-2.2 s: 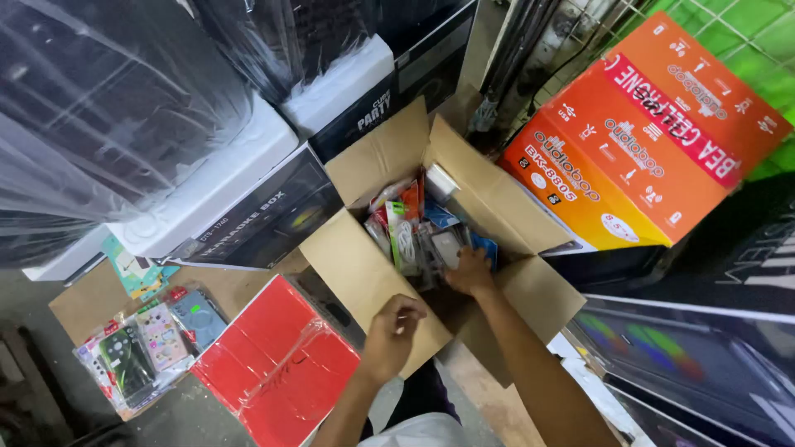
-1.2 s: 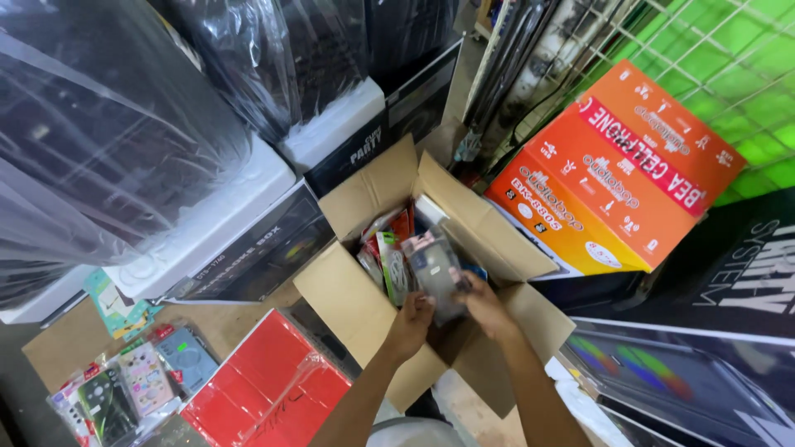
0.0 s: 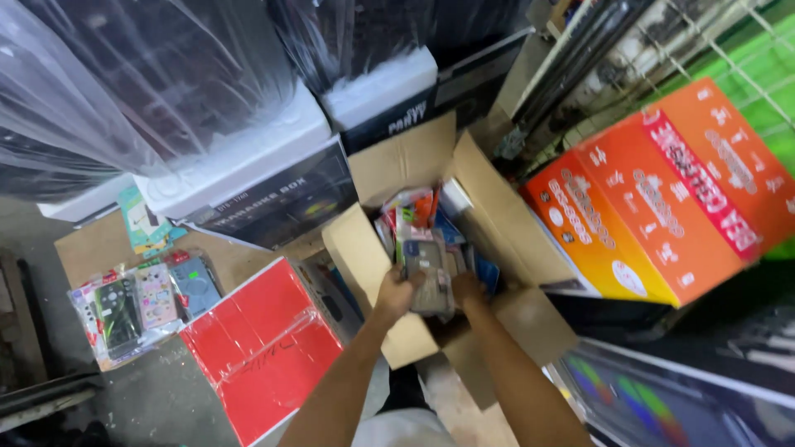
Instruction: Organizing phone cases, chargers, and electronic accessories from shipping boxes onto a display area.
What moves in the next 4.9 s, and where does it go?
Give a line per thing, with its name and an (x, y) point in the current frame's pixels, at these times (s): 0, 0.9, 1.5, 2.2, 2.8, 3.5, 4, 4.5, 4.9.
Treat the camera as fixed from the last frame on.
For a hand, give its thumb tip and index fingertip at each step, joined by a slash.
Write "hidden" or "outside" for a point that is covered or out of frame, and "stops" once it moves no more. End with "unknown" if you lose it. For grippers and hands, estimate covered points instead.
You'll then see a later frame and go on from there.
dark gray phone case in clear sleeve: (425, 273) (173, 345) (38, 427) outside (85, 323) (110, 301) (112, 302) (96, 305) (94, 306)
beige phone case in pink packaging: (455, 263) (314, 315) (186, 373) (162, 379) (129, 289) (181, 273) (176, 273) (142, 279) (143, 282)
left hand: (419, 271)/(418, 265) (179, 356)/(198, 320) (59, 426)/(65, 393) outside/(61, 421) (87, 315)/(92, 312) (115, 307)/(96, 286) (115, 310)/(117, 288) (97, 312)/(94, 289) (58, 300)/(68, 286)
right hand: (454, 289)/(458, 289) (286, 352)/(308, 321) (154, 409)/(169, 377) (133, 399)/(140, 378) (80, 307)/(126, 277) (156, 302)/(178, 268) (151, 306)/(175, 274) (123, 299)/(139, 272) (95, 303)/(106, 293)

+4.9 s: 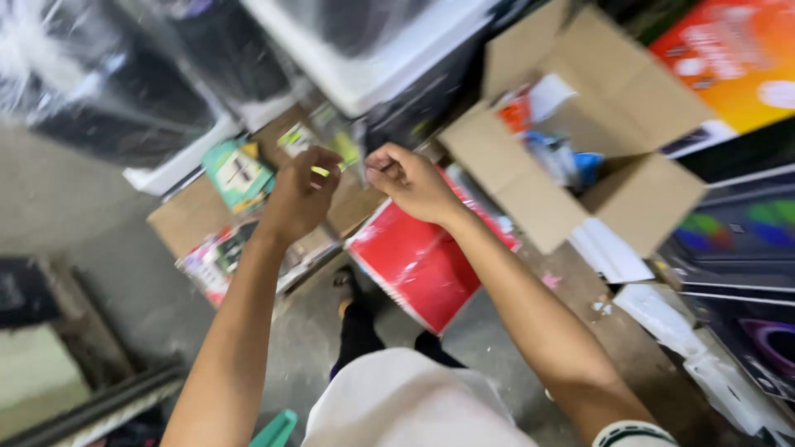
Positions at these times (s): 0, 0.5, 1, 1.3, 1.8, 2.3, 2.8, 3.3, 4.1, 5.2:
light gray phone case in pink-topped packaging: hidden hidden hidden hidden (606, 143) (562, 168) (577, 151) (602, 163) (566, 147) (549, 173)
clear phone case in orange-topped packaging: hidden hidden hidden hidden hidden hidden hidden hidden (577, 158) (600, 171)
left hand: (337, 177)/(337, 164) (484, 216)/(491, 201) (479, 236)/(495, 217) (496, 220)/(503, 207) (564, 151)/(568, 143) (565, 189)/(556, 178) (564, 182)/(553, 170) (575, 163)/(566, 166) (563, 151)/(551, 144) (549, 170)/(532, 165)
right hand: (370, 178)/(371, 170) (531, 209)/(564, 177) (540, 227)/(569, 195) (569, 204)/(577, 189) (575, 182)/(568, 183) (549, 183)/(553, 180) (570, 185)/(584, 162) (603, 183)/(611, 175) (574, 167)/(566, 169) (601, 178)/(587, 163)

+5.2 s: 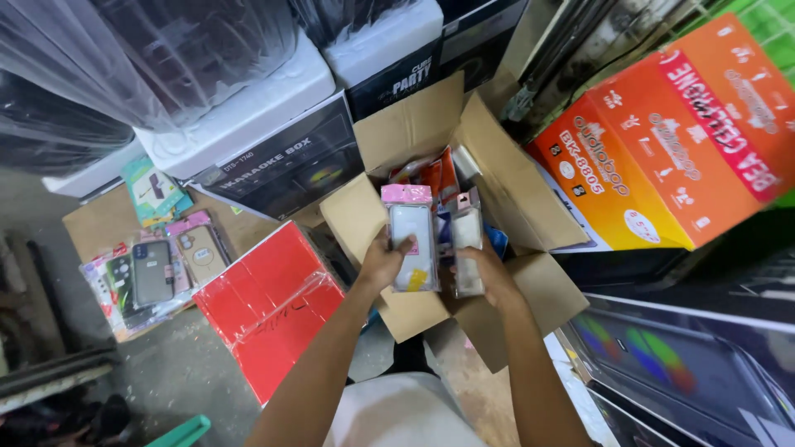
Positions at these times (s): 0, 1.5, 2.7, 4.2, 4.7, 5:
light gray phone case in pink-topped packaging: (411, 242) (193, 394) (190, 330) (142, 280) stops
clear phone case in orange-topped packaging: (467, 246) (342, 335) (266, 313) (223, 259) (183, 266) (184, 263)
left hand: (412, 239)/(404, 229) (144, 385)/(227, 373) (179, 340)/(194, 314) (126, 291)/(102, 278) (134, 295)/(127, 285) (182, 321)/(183, 312)
right hand: (462, 256)/(459, 234) (325, 366)/(330, 344) (207, 330)/(228, 303) (169, 285)/(193, 248) (151, 279)/(163, 252) (191, 299)/(198, 287)

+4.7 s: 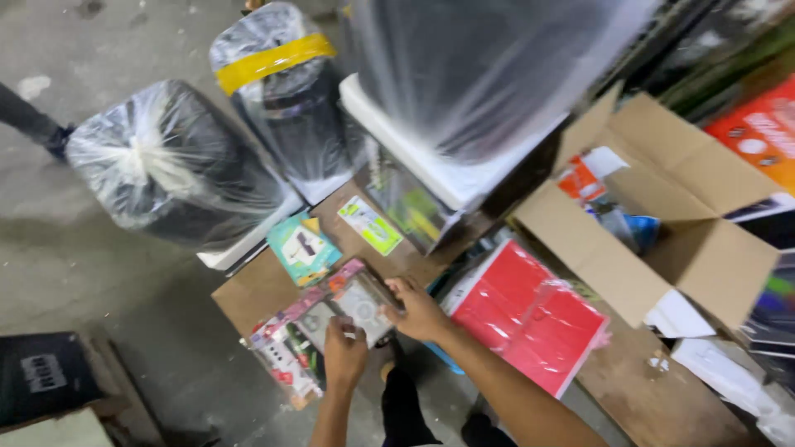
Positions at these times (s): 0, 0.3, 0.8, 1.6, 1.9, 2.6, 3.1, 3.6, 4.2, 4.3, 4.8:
white cable in green and white pack: hidden hidden hidden (583, 227) (583, 227) (583, 227) (604, 233) (665, 262) (578, 328) (570, 347) (537, 414)
left hand: (362, 329)/(349, 320) (442, 340)/(438, 332) (568, 371)/(568, 362) (658, 285)/(672, 272) (671, 291)/(682, 265) (660, 267)/(666, 254) (636, 255)/(633, 240) (653, 259)/(643, 252) (556, 353)/(559, 338) (551, 381)/(551, 357) (526, 421)/(524, 417)
right hand: (386, 307)/(391, 278) (489, 305)/(488, 294) (663, 340)/(659, 332) (648, 359)/(646, 356) (662, 269)/(657, 275) (553, 269)/(577, 248) (622, 270)/(623, 241) (704, 298)/(706, 247) (625, 333)/(635, 284) (617, 343)/(622, 304) (566, 392)/(559, 362)

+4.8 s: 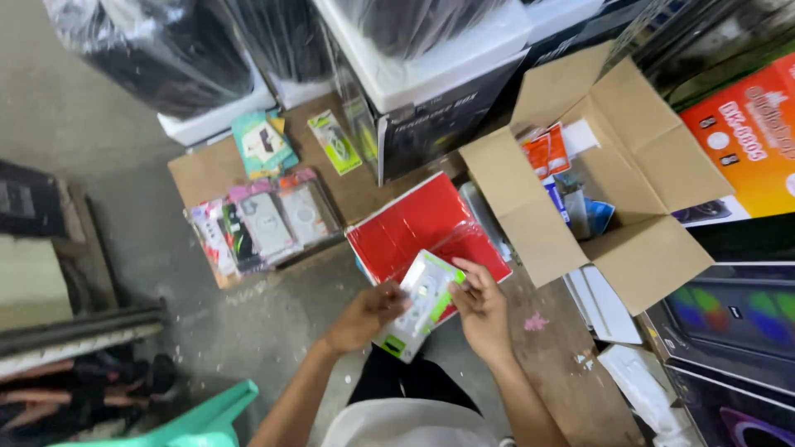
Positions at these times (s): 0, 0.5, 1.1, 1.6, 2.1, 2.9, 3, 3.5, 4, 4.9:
white cable in green and white pack: (420, 304) (382, 288) (312, 215) (316, 159) (335, 136) (339, 122) (339, 122) (339, 122) (339, 122) hidden
left hand: (405, 304)/(408, 304) (372, 289)/(364, 278) (307, 220)/(306, 207) (311, 170)/(310, 162) (329, 152)/(327, 144) (327, 160)/(336, 153) (330, 170)/(342, 160) (376, 212)/(381, 208) (460, 251)/(469, 246) (539, 181)/(549, 175)
right hand: (450, 290)/(454, 264) (406, 291)/(404, 260) (312, 221)/(322, 194) (317, 170)/(333, 148) (321, 159)/(341, 147) (353, 151)/(352, 151) (376, 159)/(374, 157) (464, 224)/(462, 224) (565, 226)/(584, 205) (558, 218)/(557, 203)

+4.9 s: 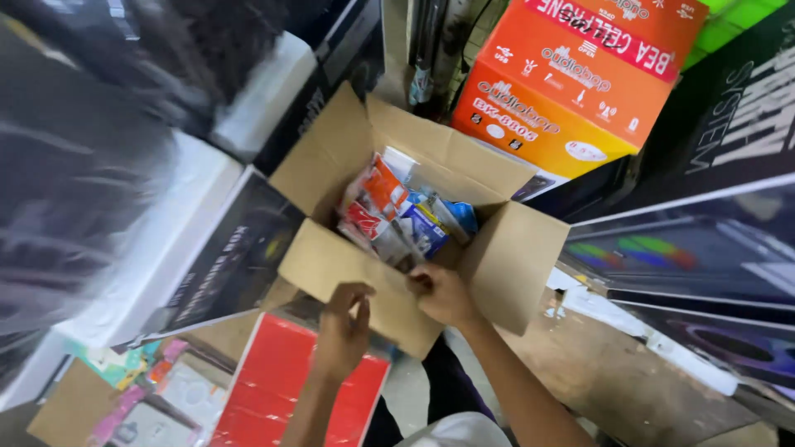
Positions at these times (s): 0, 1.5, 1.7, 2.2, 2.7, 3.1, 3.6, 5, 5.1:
clear packaged phone case with green sticker: (395, 246) (423, 233) (430, 234) (413, 228) (414, 237) (407, 227) (401, 233) outside outside
white phone case in clear sleeve with red label: hidden hidden hidden hidden hidden hidden (447, 248) outside outside
left hand: (364, 301)/(370, 290) (414, 257)/(417, 242) (433, 261)/(407, 218) (408, 242)/(406, 242) (401, 249)/(406, 242) (400, 243)/(403, 238) (401, 241)/(397, 248) outside/(285, 437) outside
right hand: (421, 294)/(412, 278) (442, 232)/(442, 221) (440, 235)/(438, 225) (431, 175)/(403, 202) (398, 212)/(394, 229) (410, 250)/(413, 242) (453, 239)/(444, 231) outside outside

